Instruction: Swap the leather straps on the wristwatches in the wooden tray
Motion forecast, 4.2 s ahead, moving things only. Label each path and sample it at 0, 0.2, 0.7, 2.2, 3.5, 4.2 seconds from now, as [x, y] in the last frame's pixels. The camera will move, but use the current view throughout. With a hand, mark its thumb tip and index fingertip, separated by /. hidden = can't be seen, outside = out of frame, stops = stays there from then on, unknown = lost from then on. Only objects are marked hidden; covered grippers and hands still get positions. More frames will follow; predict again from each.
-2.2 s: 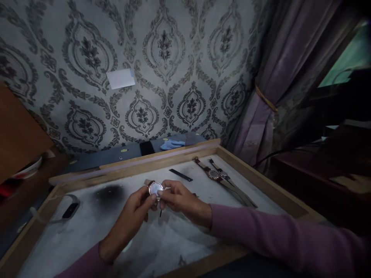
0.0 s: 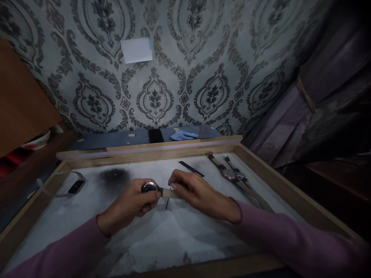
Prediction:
long brown leather strap with beige lining: [168, 193] [166, 192] [164, 197] [161, 196] [162, 198] [166, 195]
thin metal spring bar tool: [172, 188] [166, 187] [169, 188] [167, 191] [166, 194] [167, 190]
left hand: [163, 193]/[156, 195] [163, 193]/[156, 195] [165, 197]/[157, 198] [162, 199]/[156, 199] [164, 199]/[159, 202] [163, 201]/[159, 203]
right hand: [171, 184]/[174, 190] [170, 185]/[170, 191] [171, 185]/[172, 193] [168, 190]/[170, 201] [169, 194]/[164, 205] [169, 191]/[166, 200]

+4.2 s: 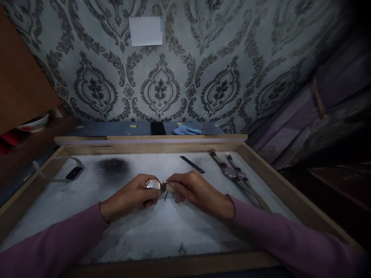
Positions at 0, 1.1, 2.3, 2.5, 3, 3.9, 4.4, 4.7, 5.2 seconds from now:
round metal watch case: [152, 185] [151, 191] [153, 203] stops
long brown leather strap with beige lining: [169, 188] [184, 184] [191, 189] [191, 189] [191, 189] [187, 190] [191, 180] [191, 177] [185, 168]
thin metal spring bar tool: [168, 183] hidden [176, 179] [169, 188] [154, 177] [156, 194] stops
left hand: [163, 193]/[160, 195] [162, 199]/[156, 199] [157, 184]/[152, 183] [160, 183]/[159, 185] [142, 175]/[140, 180] [117, 162]/[119, 161] [96, 164]/[97, 170] [100, 165]/[102, 171] [146, 171]/[146, 173]
right hand: [170, 184]/[166, 193] [182, 177]/[182, 186] [175, 177]/[164, 168] [168, 182]/[157, 164] [203, 165]/[198, 164] [191, 177]/[185, 177] [186, 175]/[186, 174] [184, 174]/[182, 171] [184, 169]/[181, 169]

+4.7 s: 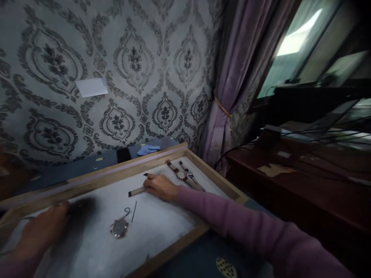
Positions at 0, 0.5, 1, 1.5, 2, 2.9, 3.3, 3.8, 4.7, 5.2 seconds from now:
long brown leather strap with beige lining: [138, 191] [136, 185] [136, 184] [136, 182] [124, 184] [115, 187] [114, 192] [110, 211] [107, 208] [109, 206]
left hand: [64, 211]/[67, 217] [110, 200]/[112, 201] [126, 190]/[128, 190] [131, 189]/[129, 191] [127, 185]/[124, 184] [124, 179]/[125, 184] [124, 180]/[124, 189] [124, 189]/[120, 200] [123, 189]/[124, 199] [123, 186]/[126, 196]
right hand: [147, 189]/[146, 187] [147, 185]/[146, 185] [156, 174]/[156, 174] [155, 176]/[154, 176] [141, 188]/[143, 192] [133, 193]/[140, 199] [131, 198]/[141, 202] [121, 193]/[129, 197] stops

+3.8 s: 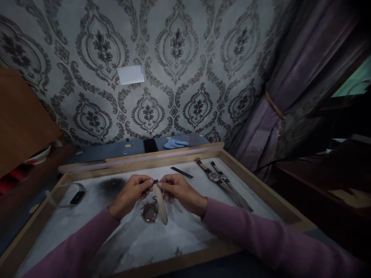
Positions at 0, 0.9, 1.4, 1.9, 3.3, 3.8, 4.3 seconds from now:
round metal watch case: [150, 213] [150, 213] [150, 213] [150, 213] [150, 213] [147, 213] [152, 203]
long brown leather strap with beige lining: [161, 202] [159, 203] [158, 201] [152, 199] [134, 192] stops
left hand: [158, 180]/[152, 189] [158, 180]/[156, 190] [157, 177]/[158, 187] [160, 181]/[157, 188] [144, 182]/[144, 185] [144, 184]/[144, 188] [144, 183]/[144, 189]
right hand: [155, 183]/[160, 188] [155, 185]/[161, 189] [156, 183]/[161, 188] [155, 184]/[158, 188] [155, 206]/[155, 204] [147, 221]/[148, 211] [147, 205]/[148, 201]

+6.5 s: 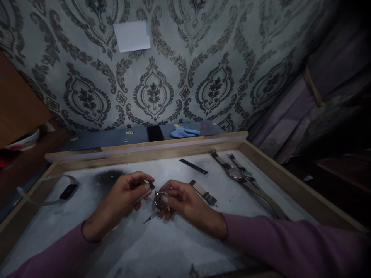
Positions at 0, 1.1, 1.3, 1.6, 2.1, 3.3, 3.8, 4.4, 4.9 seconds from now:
long brown leather strap with beige lining: [146, 191] [152, 198] [152, 198] [154, 199] [154, 202] [155, 202] [154, 203] [155, 201] [154, 199]
left hand: [157, 187]/[155, 183] [158, 198]/[154, 196] [156, 199]/[155, 199] [157, 203]/[158, 204] [158, 205]/[158, 208] [159, 205]/[159, 207] [160, 205]/[158, 207] [159, 203]/[157, 205] [158, 199]/[157, 203]

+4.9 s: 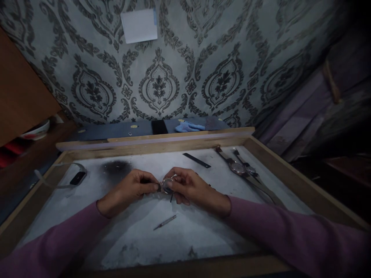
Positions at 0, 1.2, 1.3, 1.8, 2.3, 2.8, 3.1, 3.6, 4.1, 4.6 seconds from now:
round metal watch case: [168, 185] [168, 187] [168, 187] [170, 188] [170, 189] [173, 188] [173, 188] [173, 189] [175, 190] [173, 195]
left hand: [162, 187]/[160, 191] [163, 186]/[162, 191] [164, 185]/[162, 190] [164, 184]/[161, 192] [164, 185]/[163, 192] [167, 187]/[164, 195] [165, 196]/[165, 195] [168, 192]/[162, 199] [170, 193]/[164, 200] [170, 191]/[165, 203]
right hand: [163, 182]/[166, 184] [164, 186]/[169, 186] [164, 185]/[169, 186] [165, 186]/[170, 189] [161, 191]/[169, 194] [161, 196]/[172, 199] [163, 198]/[171, 199] [163, 197]/[173, 202] [165, 201]/[177, 205] [163, 204]/[180, 213]

